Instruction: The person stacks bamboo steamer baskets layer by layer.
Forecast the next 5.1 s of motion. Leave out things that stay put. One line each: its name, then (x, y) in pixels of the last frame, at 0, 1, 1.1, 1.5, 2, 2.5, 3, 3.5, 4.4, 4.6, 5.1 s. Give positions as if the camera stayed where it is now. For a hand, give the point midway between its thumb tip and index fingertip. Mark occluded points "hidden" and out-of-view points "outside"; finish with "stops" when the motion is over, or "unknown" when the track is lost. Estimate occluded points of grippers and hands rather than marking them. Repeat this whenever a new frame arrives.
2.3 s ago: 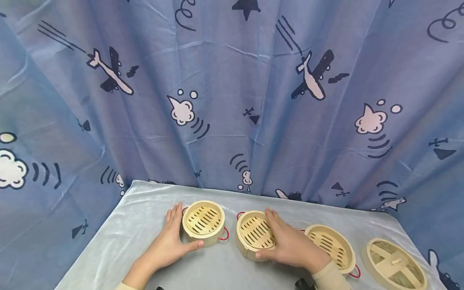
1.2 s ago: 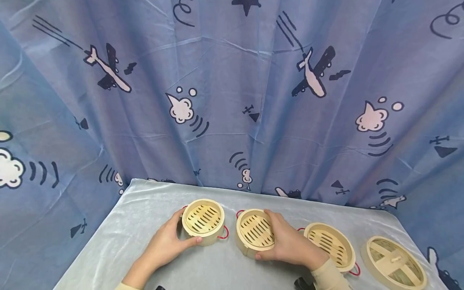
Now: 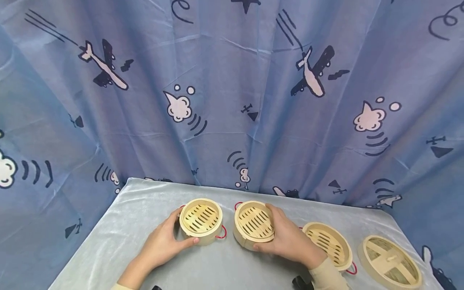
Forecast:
bamboo steamer basket with red handles: (254, 225) (247, 217) (246, 216) (240, 216) (233, 214) (228, 213) (221, 212) (213, 211) (202, 210) stops
right hand: (267, 222) (258, 215) (257, 214) (251, 213) (245, 212) (239, 210) (233, 209) (226, 207) (214, 206) stops

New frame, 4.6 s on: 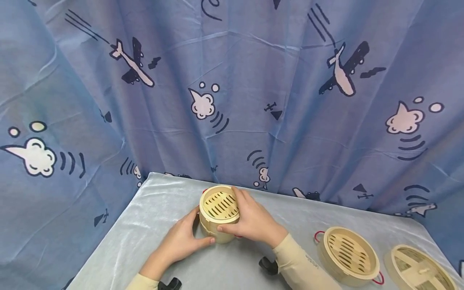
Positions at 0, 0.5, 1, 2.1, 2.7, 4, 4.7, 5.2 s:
right hand: (233, 205) (233, 205) (242, 202) (279, 213) (305, 220) (349, 240) (358, 247) (357, 247)

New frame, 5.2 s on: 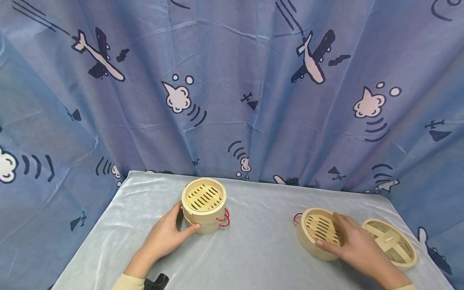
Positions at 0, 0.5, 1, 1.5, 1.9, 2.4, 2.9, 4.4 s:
bamboo steamer basket with red handles: (320, 233) (316, 230) (305, 225) (292, 220) (283, 213) (266, 207) (256, 202) (230, 195)
right hand: (332, 226) (328, 222) (318, 215) (305, 209) (294, 204) (278, 198) (269, 193) (243, 187)

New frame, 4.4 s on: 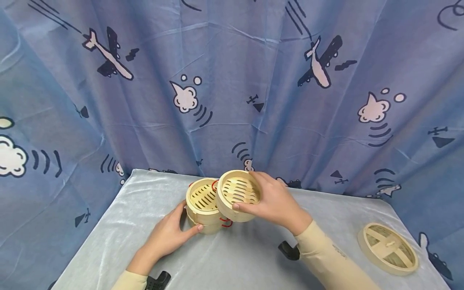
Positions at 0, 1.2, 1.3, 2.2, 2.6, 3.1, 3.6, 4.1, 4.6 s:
bamboo steamer basket with red handles: (239, 195) (221, 192) (219, 191) (208, 189) stops
right hand: (248, 188) (230, 185) (228, 184) (217, 184) (217, 184) (218, 181) (227, 179) (243, 181) (260, 186)

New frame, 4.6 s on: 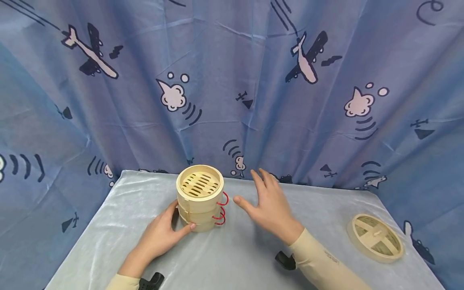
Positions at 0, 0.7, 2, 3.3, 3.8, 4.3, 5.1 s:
right hand: (251, 183) (278, 188) (322, 204) (364, 216) (382, 226) (377, 234) (375, 236)

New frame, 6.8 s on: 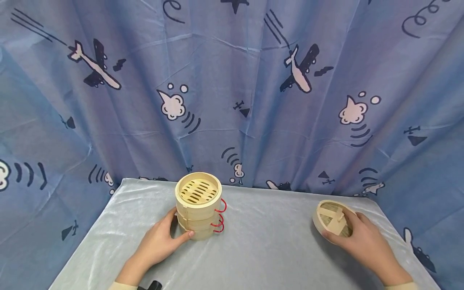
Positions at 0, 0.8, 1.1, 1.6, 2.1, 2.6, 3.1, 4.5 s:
woven bamboo steamer lid: (336, 222) (315, 206) (302, 201) (283, 197) (270, 193) (260, 189) (247, 186) (217, 186)
right hand: (339, 217) (318, 203) (306, 198) (289, 194) (275, 192) (265, 189) (253, 186) (223, 185)

